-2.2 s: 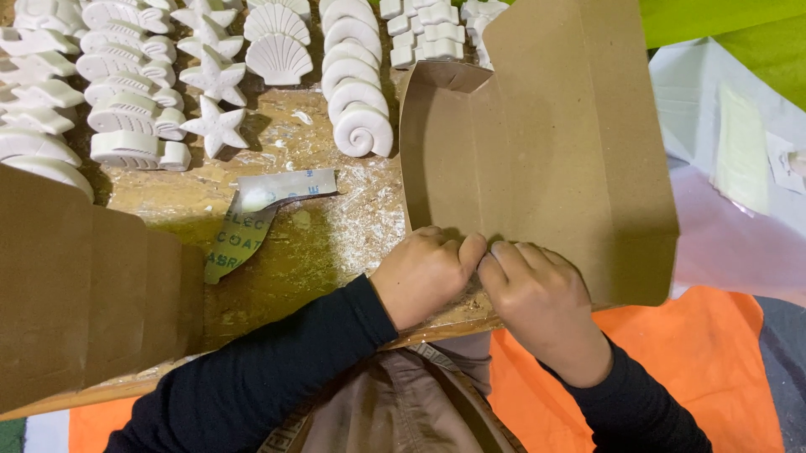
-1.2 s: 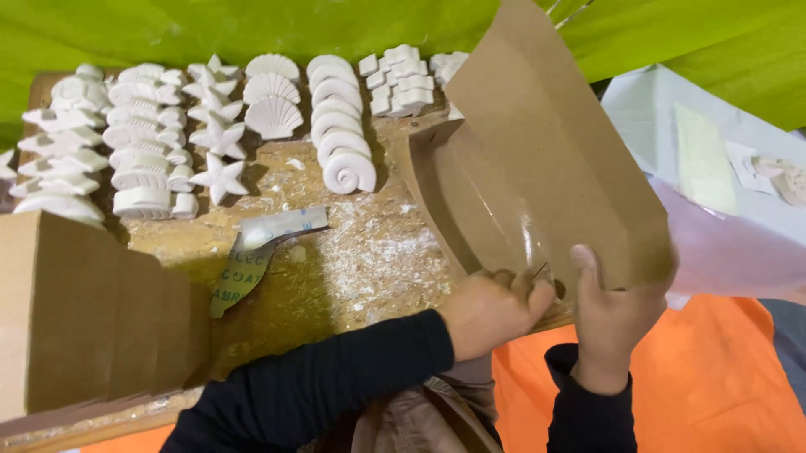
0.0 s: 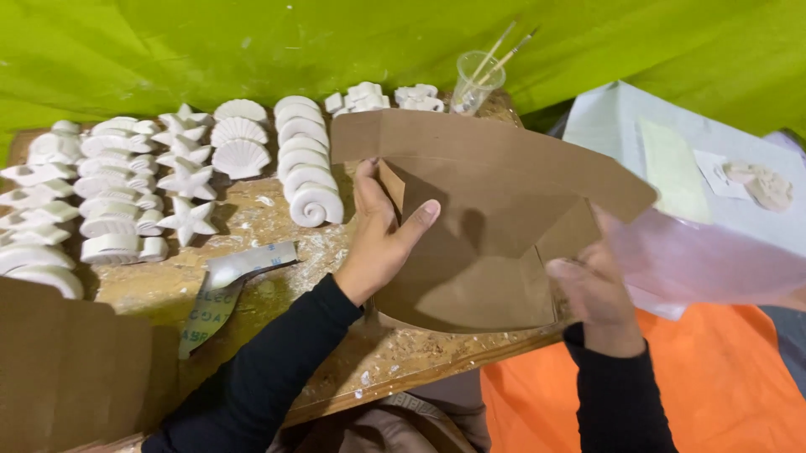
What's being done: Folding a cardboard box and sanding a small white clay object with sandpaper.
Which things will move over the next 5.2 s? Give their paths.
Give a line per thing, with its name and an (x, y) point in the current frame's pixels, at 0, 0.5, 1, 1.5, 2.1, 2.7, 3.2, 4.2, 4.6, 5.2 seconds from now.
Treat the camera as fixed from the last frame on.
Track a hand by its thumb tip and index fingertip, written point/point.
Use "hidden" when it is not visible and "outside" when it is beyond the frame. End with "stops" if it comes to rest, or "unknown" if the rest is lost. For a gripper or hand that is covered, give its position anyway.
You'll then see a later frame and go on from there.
brown cardboard clamshell box: (485, 220) (474, 204) (479, 199) (472, 200) (484, 207) stops
left hand: (436, 205)/(376, 157) (366, 158)/(362, 138) (374, 177)/(368, 161) (366, 176)/(365, 168) (379, 196)/(382, 198) (358, 183)/(380, 199) (377, 188)/(387, 195) (399, 196)/(400, 201) (404, 200)/(399, 205) (401, 200)/(399, 209)
right hand: (556, 258)/(589, 199) (649, 189)/(685, 184) (365, 168)/(386, 128) (413, 168)/(433, 137) (396, 220)/(413, 210) (404, 213)/(417, 204) (412, 210)/(427, 202) (411, 208)/(424, 205) (414, 213)/(424, 211) (411, 220)/(424, 214)

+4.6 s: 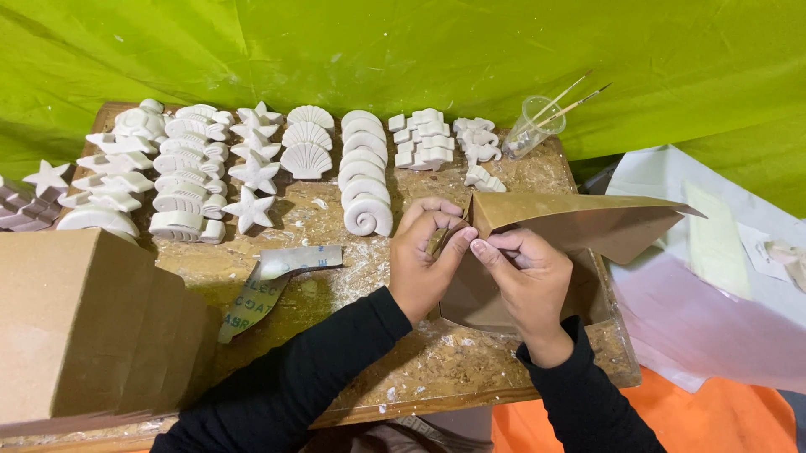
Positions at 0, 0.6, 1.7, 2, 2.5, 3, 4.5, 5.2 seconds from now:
brown cardboard clamshell box: (550, 249) (550, 251) (552, 251) (552, 253) (554, 254) (559, 257) (564, 266) (566, 264)
left hand: (470, 226)/(463, 229) (467, 225)/(462, 233) (474, 234)/(469, 238) (467, 229)/(463, 235) (477, 236)/(471, 238) (477, 238)/(465, 247) (484, 241)/(477, 250) (481, 242)/(479, 246)
right hand: (476, 239)/(486, 239) (471, 246)/(484, 242) (477, 247)/(490, 246) (472, 247)/(484, 246) (478, 253)/(496, 249) (484, 249)/(496, 250) (494, 263)/(496, 255) (504, 260)/(508, 245)

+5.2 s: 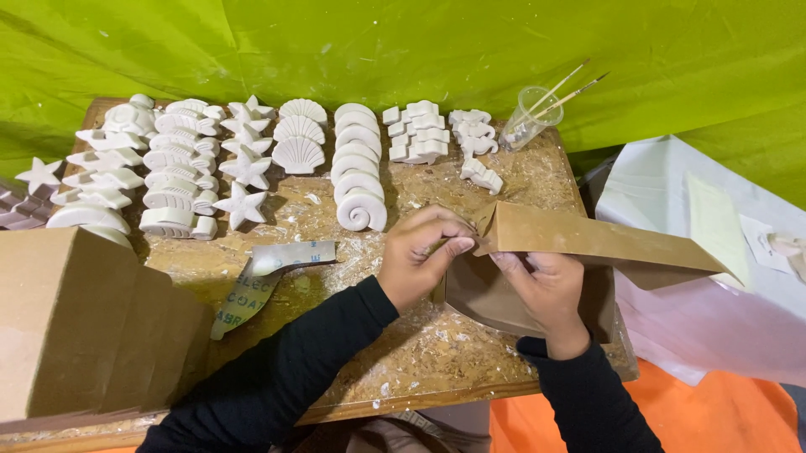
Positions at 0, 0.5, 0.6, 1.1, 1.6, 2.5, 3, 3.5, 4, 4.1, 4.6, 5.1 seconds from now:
brown cardboard clamshell box: (560, 258) (563, 260) (565, 261) (563, 277) (557, 276) (560, 271) (551, 275) (547, 266) (554, 243) (543, 240) (537, 235) (524, 241)
left hand: (473, 237)/(471, 240) (486, 250)/(470, 256) (487, 251)/(475, 255) (488, 257)/(485, 238) (453, 223)/(456, 219) (459, 233)/(460, 229) (453, 222)/(451, 230) (448, 198)/(450, 193) (603, 313)/(598, 276) (661, 315)/(625, 272) (638, 312)/(633, 286) (574, 299)/(583, 296)
right hand: (498, 255)/(503, 240) (489, 257)/(495, 240) (491, 254)/(501, 236) (486, 251)/(498, 230) (466, 257)/(476, 249) (478, 229)/(486, 219) (449, 296)/(467, 253) (635, 330)/(692, 309) (665, 261)/(707, 258) (654, 254)/(697, 259) (631, 294)/(662, 295) (626, 314)/(642, 315)

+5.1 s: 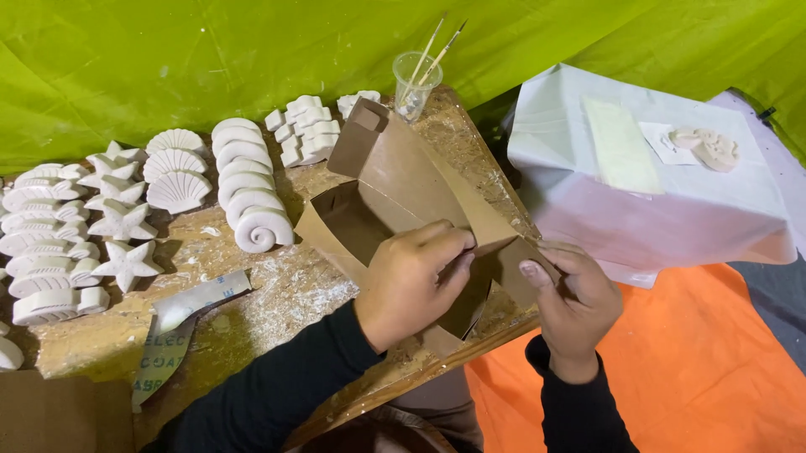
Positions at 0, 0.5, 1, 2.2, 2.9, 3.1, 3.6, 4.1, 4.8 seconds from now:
brown cardboard clamshell box: (409, 214) (396, 213) (396, 203) (396, 204) (389, 207) (386, 200) (381, 200) (409, 185) (407, 221)
left hand: (467, 257)/(473, 252) (468, 265)/(471, 274) (466, 260)/(466, 263) (466, 259)/(472, 271) (462, 252)/(465, 260) (467, 261)/(465, 269) (458, 269)/(459, 255) (434, 240)/(432, 233) (313, 200)/(327, 166)
right hand: (523, 255)/(538, 251) (504, 282)/(512, 268) (494, 260)/(497, 270) (482, 264)/(501, 268) (484, 271)/(498, 270) (488, 268)/(495, 271) (474, 271)/(483, 270) (514, 222)/(523, 216) (525, 231)/(524, 204)

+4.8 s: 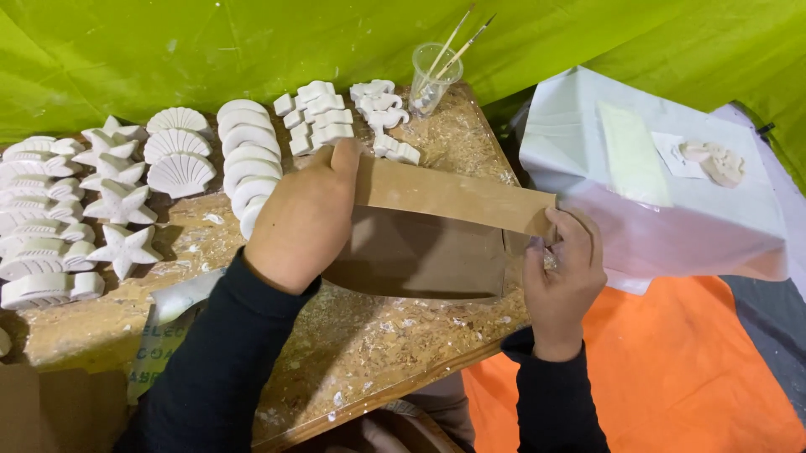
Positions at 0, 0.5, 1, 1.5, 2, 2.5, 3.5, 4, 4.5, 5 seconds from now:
brown cardboard clamshell box: (428, 224) (423, 275) (420, 282) (449, 281) (443, 279) (427, 274) (423, 282) (417, 222) (389, 199) (374, 194)
left hand: (332, 196)/(349, 161) (346, 324)/(364, 231) (343, 296)/(352, 228) (375, 289)/(329, 195) (342, 233)/(351, 245) (340, 233)/(341, 233) (352, 246)/(344, 250) (355, 241)/(317, 206) (353, 279)/(320, 218) (335, 318)/(357, 270)
right hand: (547, 240)/(550, 213) (536, 293)/(529, 267) (493, 324)/(523, 281) (582, 234)/(588, 193) (534, 237)/(530, 210) (516, 228)/(624, 204) (432, 275)/(429, 266) (433, 212)/(431, 202) (423, 212)/(416, 192) (434, 300)/(430, 267)

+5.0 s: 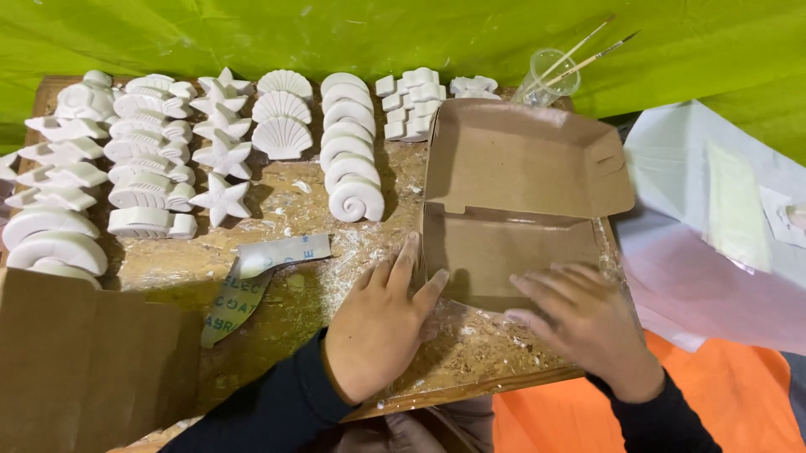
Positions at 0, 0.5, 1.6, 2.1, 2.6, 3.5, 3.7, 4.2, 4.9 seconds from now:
brown cardboard clamshell box: (516, 208) (486, 209) (426, 208) stops
white clay fish: (149, 223) (149, 223) (149, 223) (133, 226) (197, 194) (241, 236) (233, 230) (243, 247) (273, 280)
gray sandpaper strip: (283, 252) (283, 252) (283, 252) (283, 252) (283, 252) (283, 252) (295, 243) (329, 216) (301, 256)
left hand: (409, 313)/(442, 271) (406, 310)/(388, 279) (423, 330)/(420, 269) (398, 301)/(410, 267) (400, 301)/(403, 275) (184, 228)/(192, 191) (150, 235)/(186, 191) (158, 237)/(220, 195) (207, 267)/(258, 230)
right hand: (510, 317)/(513, 283) (480, 308)/(474, 300) (473, 296)/(465, 237) (137, 253)/(136, 215) (189, 215)/(184, 182) (312, 248)/(294, 240) (321, 275)/(320, 265) (322, 233)/(310, 221) (301, 290)/(278, 248)

